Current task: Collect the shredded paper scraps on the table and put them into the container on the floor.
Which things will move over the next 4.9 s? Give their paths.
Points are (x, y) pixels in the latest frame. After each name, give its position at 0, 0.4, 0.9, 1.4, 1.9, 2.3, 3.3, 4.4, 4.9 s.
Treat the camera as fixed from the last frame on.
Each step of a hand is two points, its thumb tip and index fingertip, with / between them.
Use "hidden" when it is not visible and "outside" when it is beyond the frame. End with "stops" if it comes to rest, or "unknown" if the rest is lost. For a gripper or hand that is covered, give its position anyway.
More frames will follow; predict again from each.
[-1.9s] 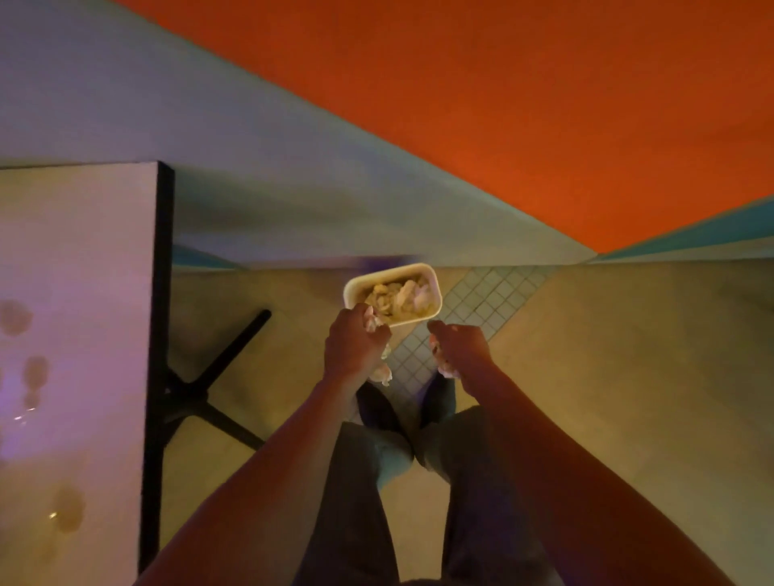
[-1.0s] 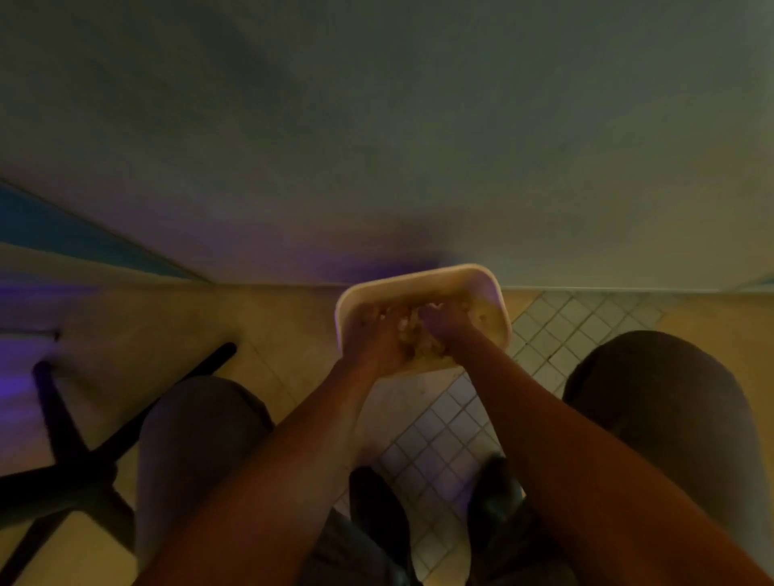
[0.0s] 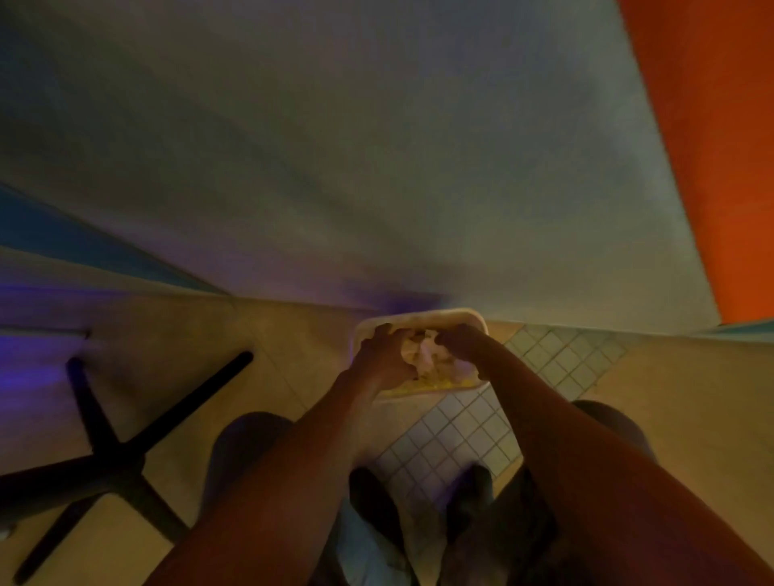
left hand: (425, 370)/(415, 330) (390, 376)/(369, 306) unknown
right hand: (436, 340)/(441, 338) (433, 352)/(445, 321) unknown

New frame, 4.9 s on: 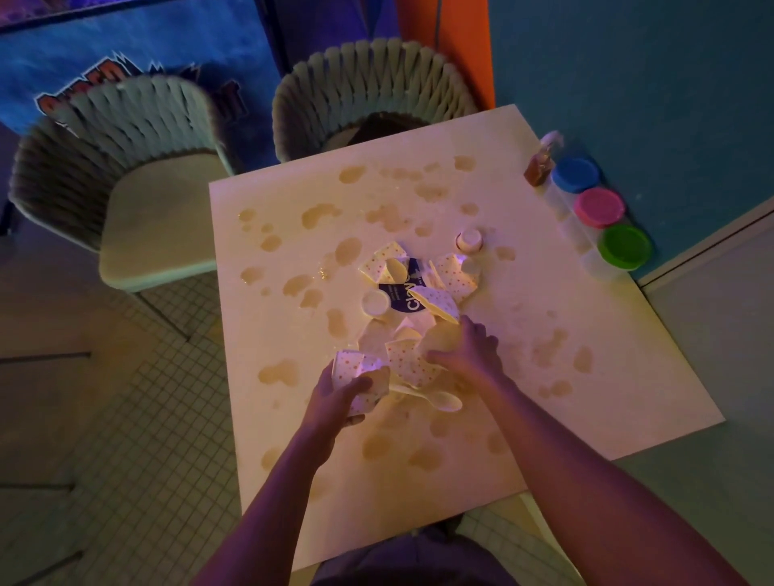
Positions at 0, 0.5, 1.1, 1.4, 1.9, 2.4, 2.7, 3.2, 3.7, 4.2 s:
crumpled dotted paper pieces: (360, 375) (363, 366) (352, 373) (353, 373) (353, 372) (402, 355) (509, 402) (663, 570) outside (616, 543)
bunch of plain and dotted paper pieces: (426, 350) (419, 356) (404, 363) (403, 357) (409, 356) (475, 367) (582, 439) outside outside outside
left hand: (370, 380)/(359, 360) (371, 370)/(363, 348) (363, 376)/(346, 358) (360, 378)/(346, 360) (358, 377)/(345, 357) (412, 378)/(388, 333) (525, 439)/(502, 371) outside/(678, 545) outside (614, 562)/(630, 527)
right hand: (425, 355)/(463, 318) (436, 341)/(438, 336) (401, 373)/(419, 348) (393, 371)/(412, 349) (400, 371)/(414, 351) (468, 382)/(488, 362) (572, 447)/(598, 432) outside outside outside

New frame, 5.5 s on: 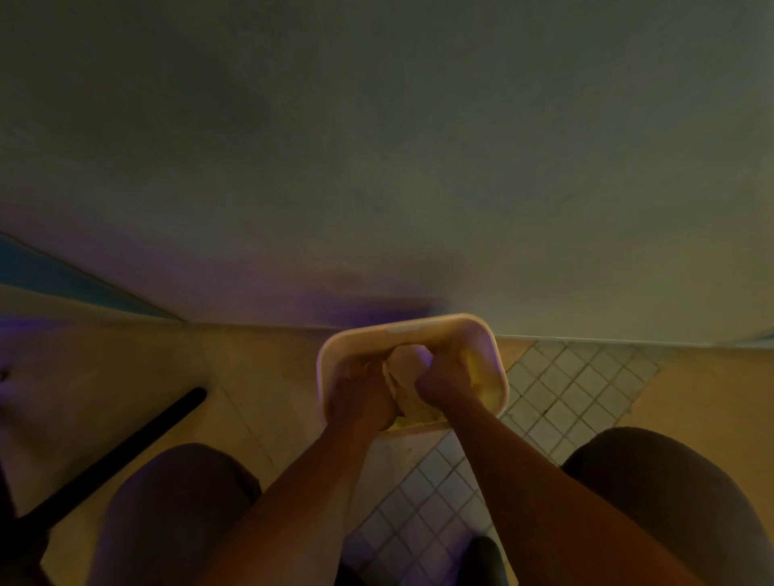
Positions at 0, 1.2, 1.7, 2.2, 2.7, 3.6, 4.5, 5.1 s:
crumpled dotted paper pieces: (388, 381) (216, 394) hidden hidden hidden hidden hidden hidden
bunch of plain and dotted paper pieces: (411, 375) (261, 441) (261, 441) hidden hidden hidden hidden hidden
right hand: (424, 358)/(437, 356) outside/(529, 365) unknown

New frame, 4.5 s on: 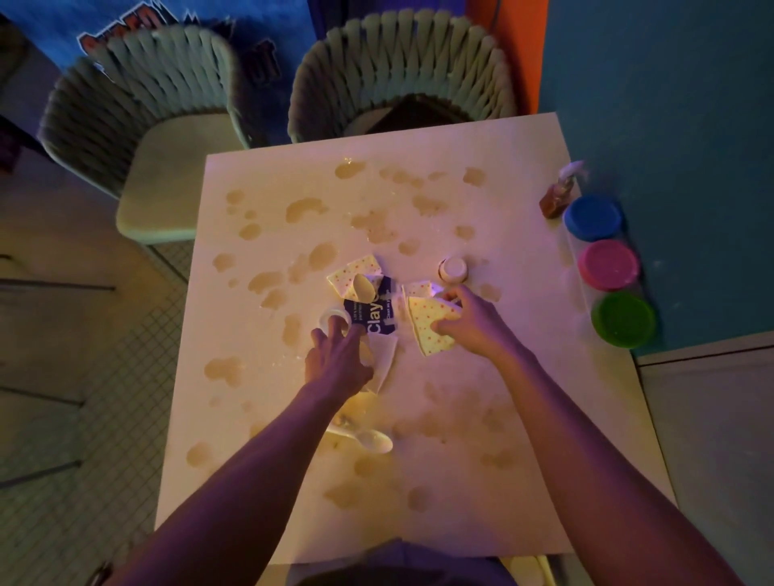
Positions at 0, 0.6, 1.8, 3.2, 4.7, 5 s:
plain white paper piece: (376, 360) (378, 362) (319, 389) outside outside outside
folded dotted paper pieces: (433, 323) (427, 307) (424, 347) outside outside outside
left hand: (369, 372)/(362, 331) (372, 368)/(369, 330) (317, 398)/(307, 354) outside outside (526, 572)/(552, 569)
right hand: (435, 327)/(441, 300) (430, 312)/(429, 282) (420, 337)/(448, 323) outside outside outside

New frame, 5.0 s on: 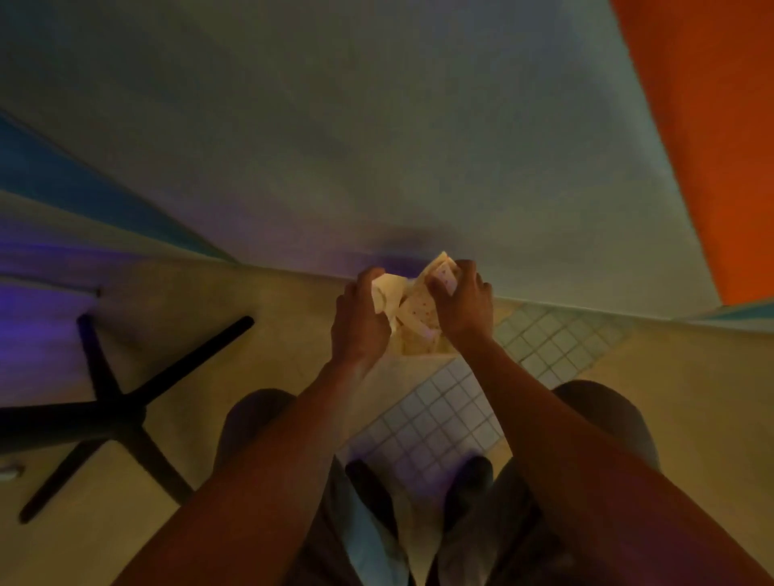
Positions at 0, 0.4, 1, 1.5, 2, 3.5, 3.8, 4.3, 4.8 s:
plain white paper piece: (388, 297) (395, 318) (400, 322) (362, 328) (362, 328) hidden hidden hidden hidden
folded dotted paper pieces: (427, 298) (418, 322) (421, 325) (412, 322) (412, 322) hidden hidden hidden hidden
left hand: (379, 310)/(379, 271) (390, 322)/(389, 293) (397, 336)/(395, 294) (385, 365)/(367, 297) unknown
right hand: (432, 278)/(452, 271) (419, 306)/(431, 300) (424, 314)/(445, 294) (430, 305)/(438, 282) unknown

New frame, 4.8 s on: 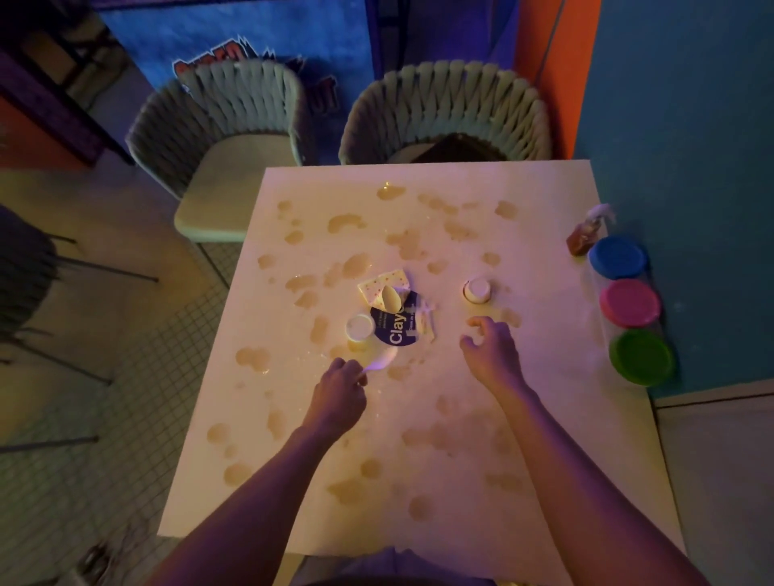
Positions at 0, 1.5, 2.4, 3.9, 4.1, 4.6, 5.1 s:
white plastic spoon: (377, 361) (360, 310) (326, 336) (418, 456) (466, 545) outside outside
small white cup: (359, 329) (350, 332) (321, 359) hidden hidden hidden hidden
small white cup with dark rim: (478, 290) (467, 321) hidden hidden hidden hidden hidden
small dotted paper scrap: (385, 289) (385, 289) (379, 293) (463, 497) outside outside outside
left hand: (353, 385)/(362, 384) (365, 328)/(348, 321) (328, 353)/(315, 354) (398, 475)/(393, 455) (440, 559)/(439, 529) outside outside
right hand: (464, 337)/(470, 325) (455, 324)/(463, 307) (377, 315)/(388, 278) (426, 512)/(476, 500) outside outside outside

